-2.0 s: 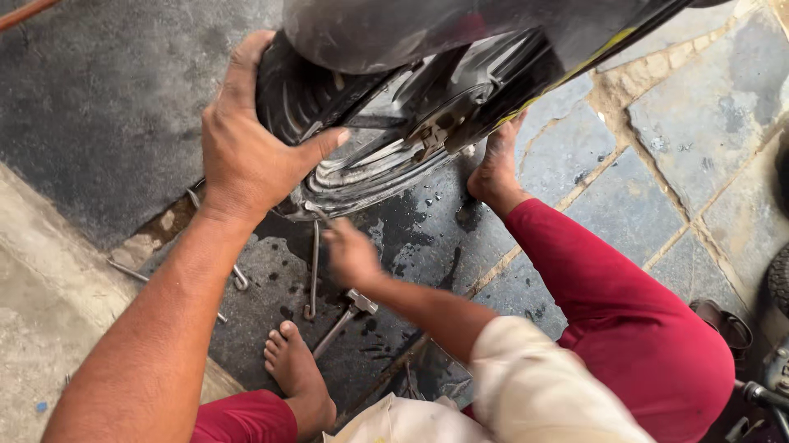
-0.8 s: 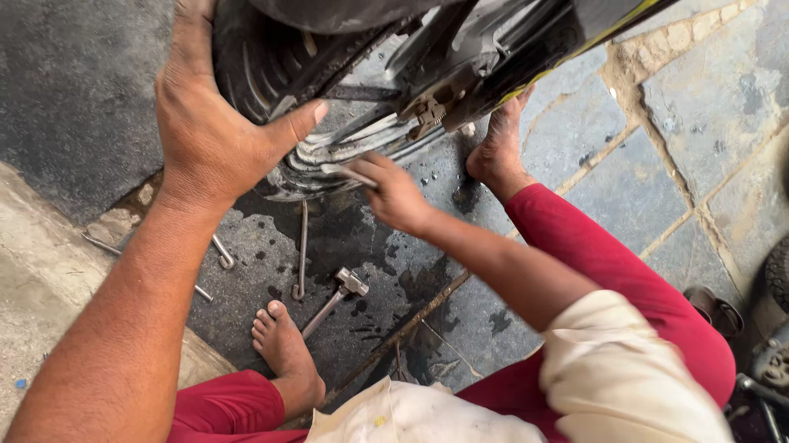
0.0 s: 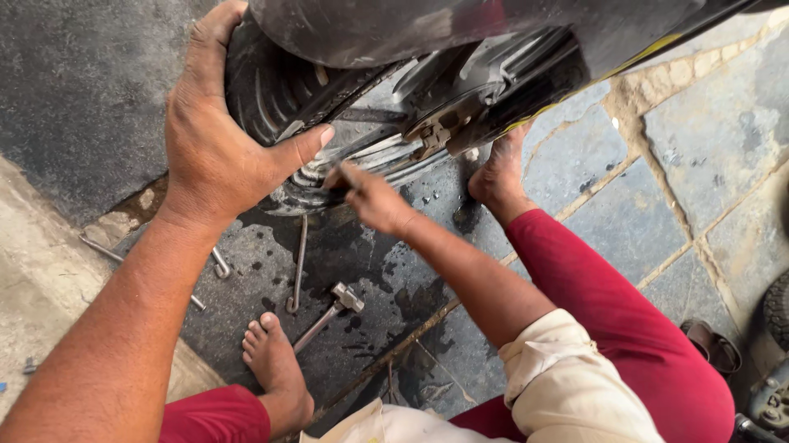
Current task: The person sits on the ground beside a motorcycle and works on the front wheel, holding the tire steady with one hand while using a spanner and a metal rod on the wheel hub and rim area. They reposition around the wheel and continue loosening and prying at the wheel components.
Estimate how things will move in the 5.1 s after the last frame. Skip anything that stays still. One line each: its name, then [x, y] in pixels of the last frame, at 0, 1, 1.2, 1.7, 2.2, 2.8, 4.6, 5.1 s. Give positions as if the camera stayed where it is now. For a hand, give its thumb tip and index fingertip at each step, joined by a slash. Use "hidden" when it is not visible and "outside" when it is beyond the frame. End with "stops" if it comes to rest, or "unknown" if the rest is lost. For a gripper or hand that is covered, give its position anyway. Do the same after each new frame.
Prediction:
long steel tire lever: [345, 176] [373, 199] [343, 220] [319, 221] [311, 217] [399, 313] [399, 313] [377, 288]
left hand: [326, 134]/[243, 26] [322, 129]/[243, 32] [328, 128]/[247, 36] [317, 160]/[216, 73] [346, 106]/[256, 29] [367, 69]/outside [321, 95]/outside unknown
right hand: [350, 202]/[328, 182] [368, 204]/[372, 203] [349, 225]/[352, 236] [313, 225]/[312, 234] [312, 216]/[316, 223] [451, 57]/[438, 31] [339, 147]/[355, 149] [376, 292]/[380, 291]

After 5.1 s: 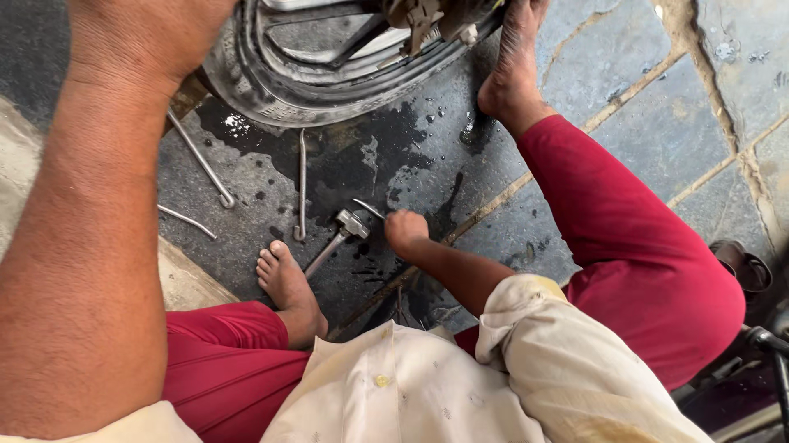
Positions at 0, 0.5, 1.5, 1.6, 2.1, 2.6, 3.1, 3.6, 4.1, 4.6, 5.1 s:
long steel tire lever: [387, 219] [374, 137] [301, 94] [298, 93] [388, 95] [375, 106] [261, 151] [321, 87] [308, 95] [337, 92] [306, 116]
right hand: [386, 223]/[391, 222] [348, 154]/[352, 143] [309, 119]/[279, 88] [308, 121]/[283, 99] [379, 108]/[392, 98] [349, 116]/[369, 117] [245, 160]/[244, 176] [332, 109]/[303, 81] [315, 126]/[295, 92] [323, 130]/[302, 102] [452, 9]/outside

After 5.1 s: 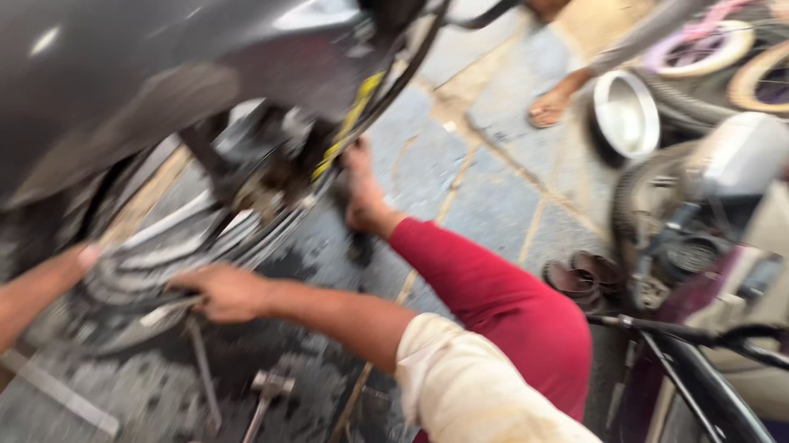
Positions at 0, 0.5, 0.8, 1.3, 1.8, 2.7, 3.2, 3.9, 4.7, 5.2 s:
long steel tire lever: [185, 305] [255, 288] [280, 252] [275, 257] [217, 325] [298, 298] [301, 251] [282, 260] [255, 273] [200, 236]
motorcycle front wheel with black tire: [203, 190] [207, 190] [209, 190] [207, 197] [203, 197] [217, 189] [217, 172] [193, 161] [208, 165] [210, 169]
right hand: [298, 172]/[284, 164] [297, 231]/[290, 200] [271, 267]/[259, 249] [267, 274]/[264, 256] [222, 331]/[237, 351] [294, 304]/[301, 300] [300, 246]/[303, 242] [310, 132]/[311, 117] [239, 283]/[251, 272] [205, 241]/[181, 226]

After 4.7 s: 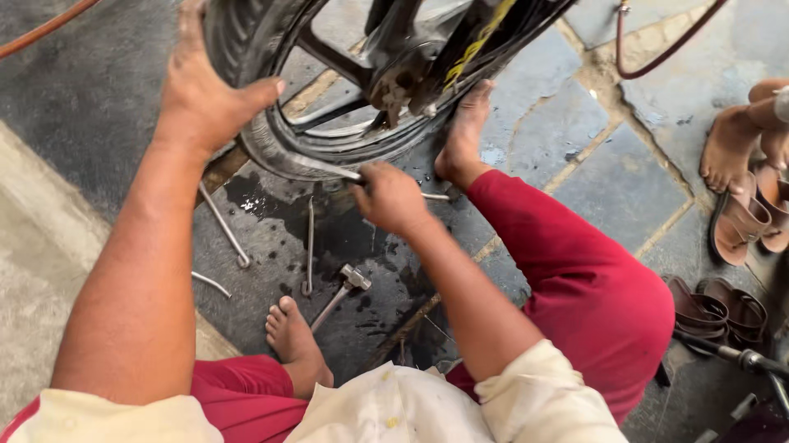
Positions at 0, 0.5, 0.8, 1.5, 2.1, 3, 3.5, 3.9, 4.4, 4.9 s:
long steel tire lever: [367, 180] [337, 134] [290, 119] [326, 171] [380, 144] [261, 205] [360, 167] [377, 157] [301, 225] [341, 178]
left hand: [275, 91]/outside [276, 87]/outside [271, 96]/[209, 16] [289, 89]/outside [295, 81]/outside [304, 87]/outside [298, 80]/outside [292, 86]/[222, 15] [318, 91]/outside [310, 91]/outside
right hand: [354, 183]/[365, 178] [339, 139]/[326, 122] [293, 158]/[270, 131] [320, 156]/[327, 154] [366, 153]/[363, 136] [246, 206]/[240, 226] [363, 180]/[367, 177] [356, 166]/[364, 159] [288, 224]/[287, 245] [343, 189]/[333, 183]

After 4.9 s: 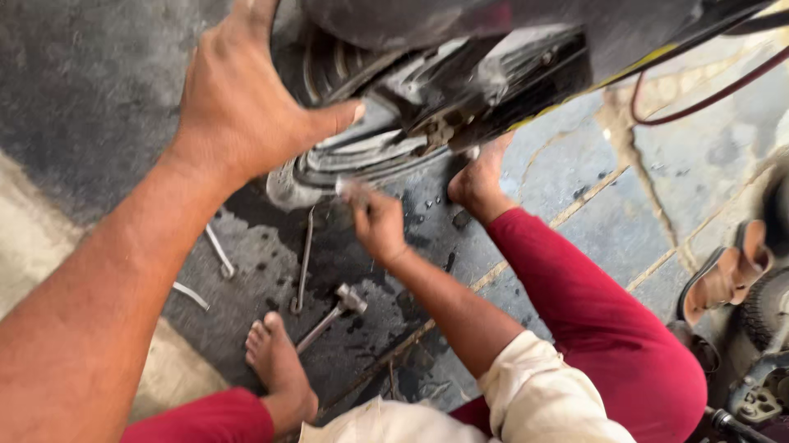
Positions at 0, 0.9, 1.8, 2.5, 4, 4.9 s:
long steel tire lever: [349, 192] [370, 203] [395, 181] [336, 245] [377, 266] [377, 266]
motorcycle front wheel with black tire: [417, 105] [405, 105] [405, 107] [402, 112] [399, 113] [420, 106]
left hand: [347, 111]/outside [337, 103]/[278, 4] [330, 116]/[281, 29] [351, 124]/[293, 28] [352, 73]/outside [360, 78]/outside
right hand: [349, 203]/[339, 196] [372, 208]/[373, 194] [409, 195]/[409, 189] [332, 256]/[337, 279] outside [345, 147]/[347, 141]

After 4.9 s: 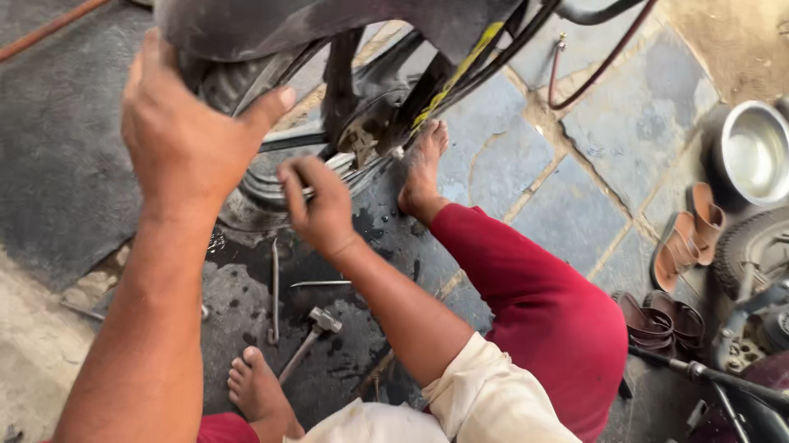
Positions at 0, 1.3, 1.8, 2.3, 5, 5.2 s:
long steel tire lever: [335, 283] [335, 283] [335, 283] [335, 283] [321, 151] [291, 202]
right hand: [282, 174]/[285, 169] [257, 217]/[251, 177] [367, 333]/[355, 320] [390, 404]/[391, 397] [320, 183]/[328, 173] [295, 215]/[316, 233]

